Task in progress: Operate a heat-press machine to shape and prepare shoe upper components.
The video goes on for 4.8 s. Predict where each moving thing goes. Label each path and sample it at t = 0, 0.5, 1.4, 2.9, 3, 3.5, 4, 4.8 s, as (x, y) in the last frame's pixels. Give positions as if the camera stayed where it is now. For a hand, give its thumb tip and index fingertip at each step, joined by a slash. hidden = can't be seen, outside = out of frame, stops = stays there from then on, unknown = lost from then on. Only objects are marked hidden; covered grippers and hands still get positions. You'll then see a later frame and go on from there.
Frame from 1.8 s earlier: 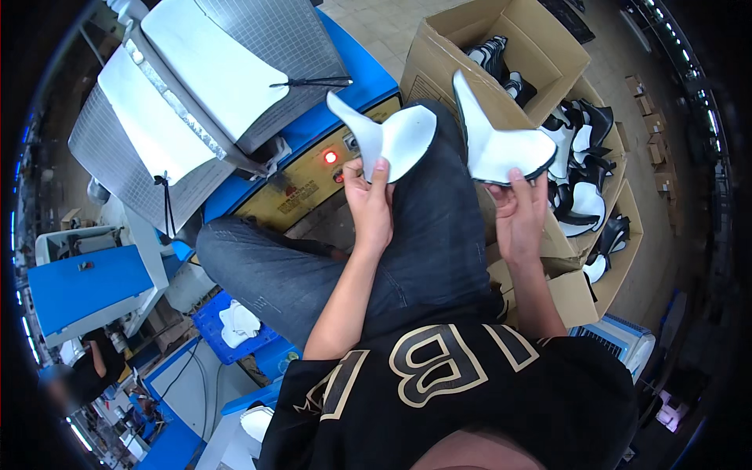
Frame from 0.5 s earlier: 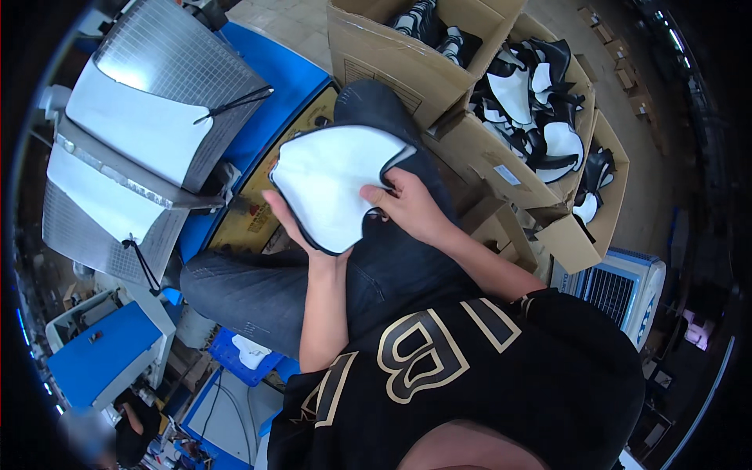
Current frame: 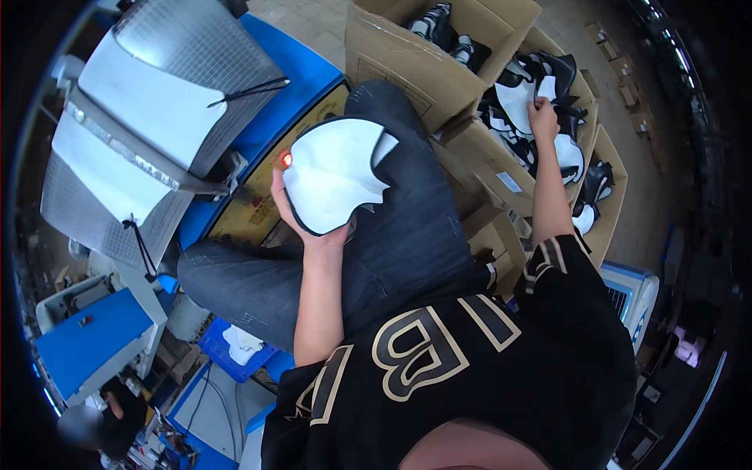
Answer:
stack of white and black shoe uppers: (333, 173) (375, 184) (357, 192) (457, 19) (454, 22) (448, 30) (434, 18) (434, 18)
white shoe upper with black edge: (516, 103) (479, 198) hidden hidden hidden hidden hidden hidden
left hand: (274, 176)/(304, 147) (329, 157)/(366, 144) (304, 171)/(340, 146) (300, 154)/(345, 139) (301, 153)/(345, 139) (310, 148)/(344, 140) (327, 147)/(351, 140) (146, 282)/(153, 290)
right hand: (525, 103)/(543, 100) (483, 144)/(456, 141) (427, 132)/(427, 90) (463, 13)/(460, 5) (465, 18)/(464, 9) (439, 29)/(449, 34) outside (331, 118)/(343, 128)

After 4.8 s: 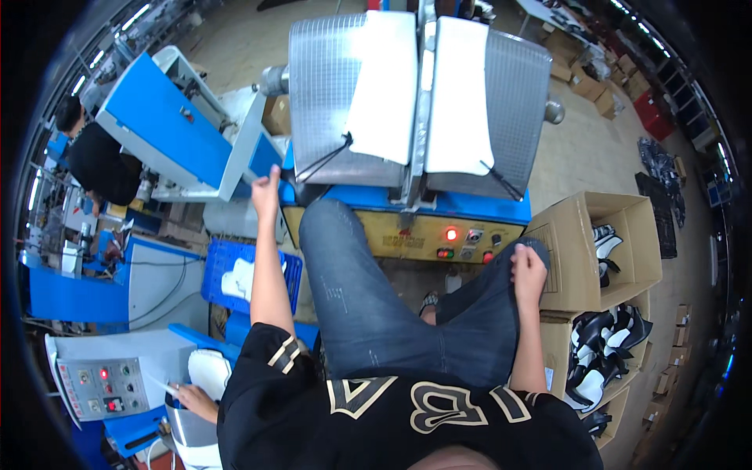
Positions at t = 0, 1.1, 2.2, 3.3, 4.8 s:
black shoe upper with white lining: hidden (398, 271) (427, 280) (433, 278) (416, 226)
white shaped shoe upper: hidden hidden (642, 240) (603, 244) (605, 236)
left hand: (274, 169)/(267, 180) (362, 268)/(362, 255) (400, 264)/(400, 253) (407, 262)/(405, 258) (405, 230)/(398, 220)
right hand: (517, 247)/(513, 258) (433, 14)/(441, 18) (649, 252)/(647, 247) (592, 262)/(601, 255) (433, 239)/(447, 225)

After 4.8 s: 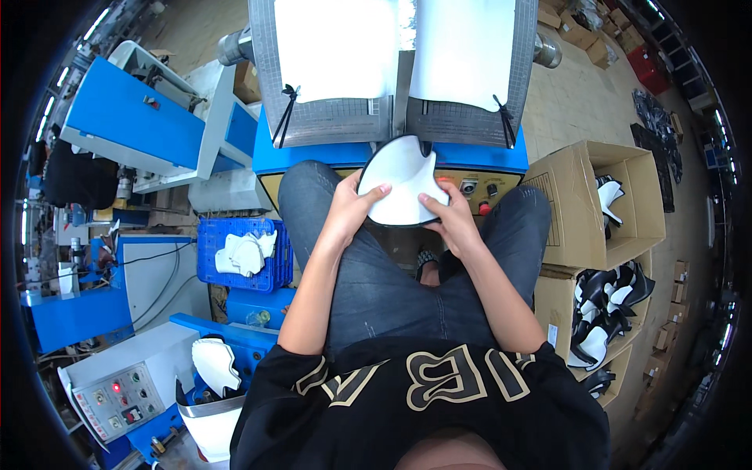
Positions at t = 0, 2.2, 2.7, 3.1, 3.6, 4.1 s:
black shoe upper with white lining: (402, 182) outside outside stops
left hand: (390, 188)/(383, 177) (387, 13)/outside (383, 1)/outside outside outside outside
right hand: (422, 195)/(436, 178) (414, 2)/outside outside outside outside outside

